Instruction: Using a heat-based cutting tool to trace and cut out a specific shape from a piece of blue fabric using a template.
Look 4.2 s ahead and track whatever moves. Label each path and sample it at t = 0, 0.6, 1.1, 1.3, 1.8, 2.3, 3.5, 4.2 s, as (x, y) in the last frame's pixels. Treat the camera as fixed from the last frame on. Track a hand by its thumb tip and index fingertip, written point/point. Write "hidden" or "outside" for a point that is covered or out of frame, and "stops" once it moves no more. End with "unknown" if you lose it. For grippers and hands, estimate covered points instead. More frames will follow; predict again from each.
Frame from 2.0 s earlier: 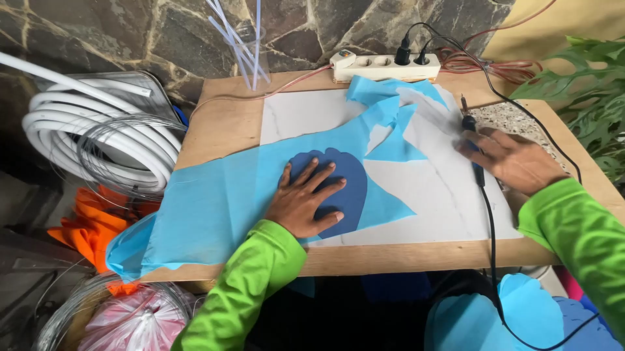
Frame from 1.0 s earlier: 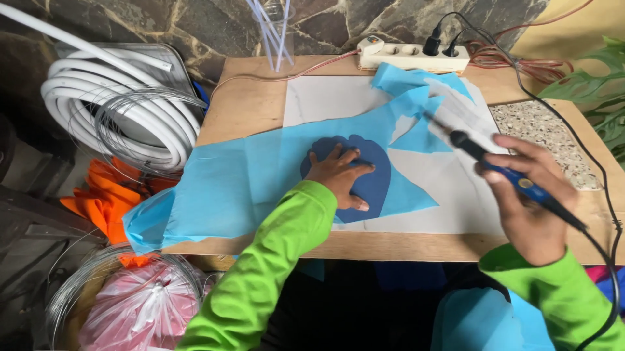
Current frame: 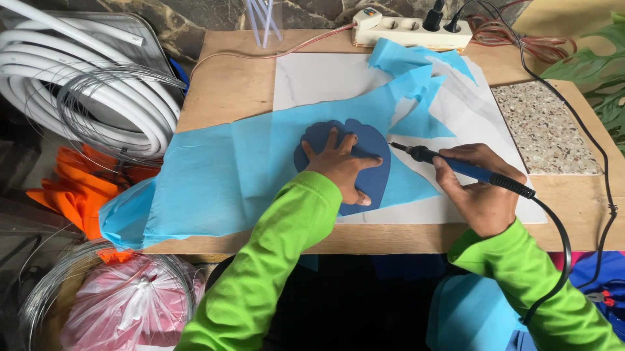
blue and black soldering iron: (454, 166) (449, 176) (441, 193) (437, 198) (430, 210) (425, 224) (418, 254) (415, 265)
right hand: (436, 159)/(445, 154) (429, 168)/(435, 166) (426, 181)/(429, 182) (426, 186)/(424, 189) (420, 197)/(415, 201) (413, 209)/(410, 214) (403, 238)/(401, 241) (398, 254)/(398, 256)

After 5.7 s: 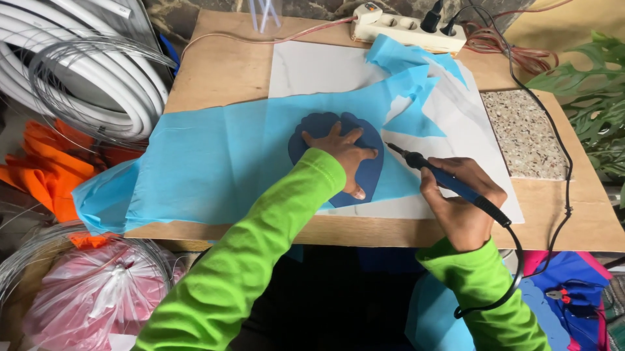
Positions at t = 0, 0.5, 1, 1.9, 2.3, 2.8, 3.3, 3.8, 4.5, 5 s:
blue and black soldering iron: (440, 175) (440, 177) (435, 183) (423, 211) (419, 226) (416, 244) (414, 254) (487, 203) (446, 183) (497, 117)
triangular light blue fabric scrap: (397, 179) (397, 179) (397, 179) (397, 179) (397, 179) (397, 179) (397, 179) (397, 179) (411, 173) (415, 171)
left hand: (360, 194)/(376, 156) (360, 196)/(376, 157) (360, 196)/(375, 158) (359, 201)/(373, 158) (358, 202)/(372, 157) (358, 202)/(372, 157) (358, 202)/(372, 157) (359, 202)/(371, 157) (363, 195)/(375, 157) (367, 198)/(374, 140)
right hand: (424, 168)/(432, 162) (422, 169)/(429, 163) (421, 173)/(421, 167) (413, 197)/(409, 197) (407, 214)/(402, 213) (398, 237)/(394, 230) (395, 247)/(393, 238) (471, 207)/(470, 179) (425, 204)/(433, 193) (510, 136)/(482, 110)

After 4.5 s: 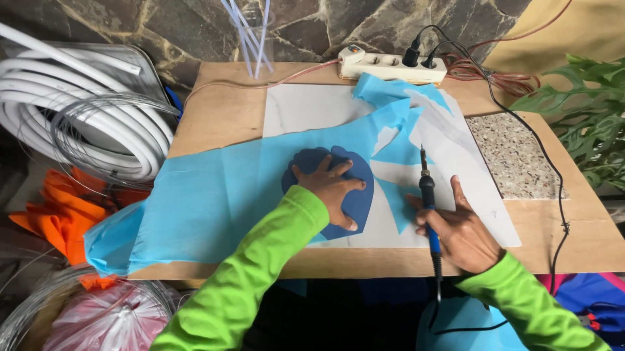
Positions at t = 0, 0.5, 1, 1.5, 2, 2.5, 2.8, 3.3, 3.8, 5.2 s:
blue and black soldering iron: (430, 213) (465, 150) (428, 132) (421, 132) (420, 133) (423, 134) (427, 137) (431, 148) (426, 162) (433, 194)
left hand: (352, 227)/(363, 189) (355, 231)/(361, 173) (356, 229)/(361, 169) (356, 229)/(361, 170) (355, 229)/(361, 171) (356, 229)/(361, 171) (356, 229)/(362, 171) (356, 228)/(364, 172) stops
right hand: (412, 234)/(419, 222) (478, 167)/(452, 143) (408, 136)/(409, 131) (402, 137)/(403, 131) (400, 138)/(401, 132) (404, 139)/(405, 131) (407, 141)/(408, 133) (408, 150)/(410, 143) (405, 162)/(406, 156) (410, 201)/(411, 188)

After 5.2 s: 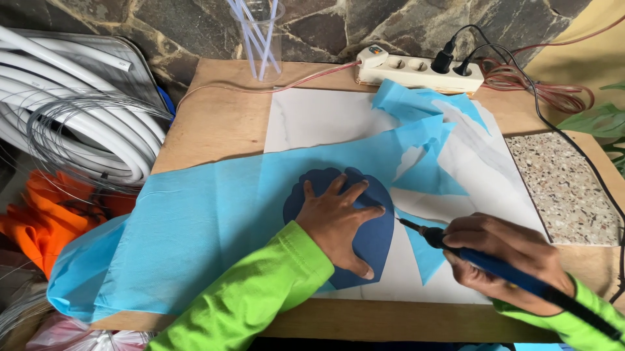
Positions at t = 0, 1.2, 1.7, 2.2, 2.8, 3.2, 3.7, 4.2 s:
blue and black soldering iron: (480, 258) (453, 167) (467, 182) (470, 211) (469, 233) (472, 248) (486, 211) (410, 188)
right hand: (448, 263)/(451, 246) (428, 170)/(427, 163) (437, 184)/(439, 174) (440, 206)/(443, 202) (440, 223)/(442, 222) (444, 243)/(444, 235) (485, 219)/(461, 208) (390, 202)/(394, 190)

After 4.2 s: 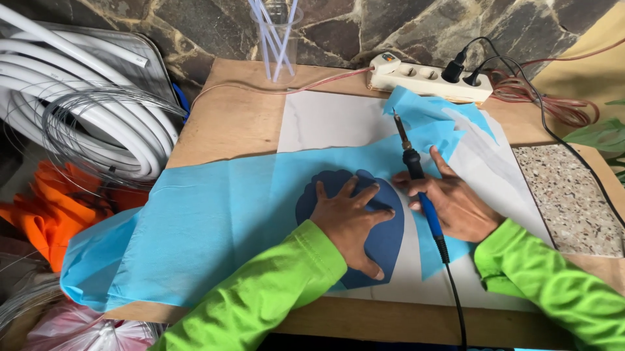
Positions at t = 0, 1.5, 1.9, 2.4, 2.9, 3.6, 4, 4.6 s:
blue and black soldering iron: (422, 191) (450, 152) (448, 153) (452, 157) (455, 167) (459, 173) (453, 173) (439, 165)
right hand: (402, 203)/(406, 192) (429, 147)/(427, 152) (427, 148)/(424, 153) (428, 152)/(428, 158) (431, 163)/(432, 165) (434, 169)/(437, 170) (429, 168)/(430, 171) (414, 163)/(415, 164)

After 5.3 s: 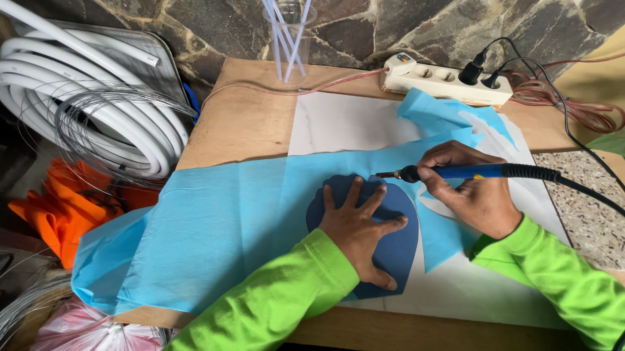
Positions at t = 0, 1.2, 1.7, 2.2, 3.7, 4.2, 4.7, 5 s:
left hand: (393, 292)/(407, 220) (392, 293)/(406, 221) (392, 293)/(406, 221) (394, 292)/(384, 207) (394, 291)/(379, 206) stops

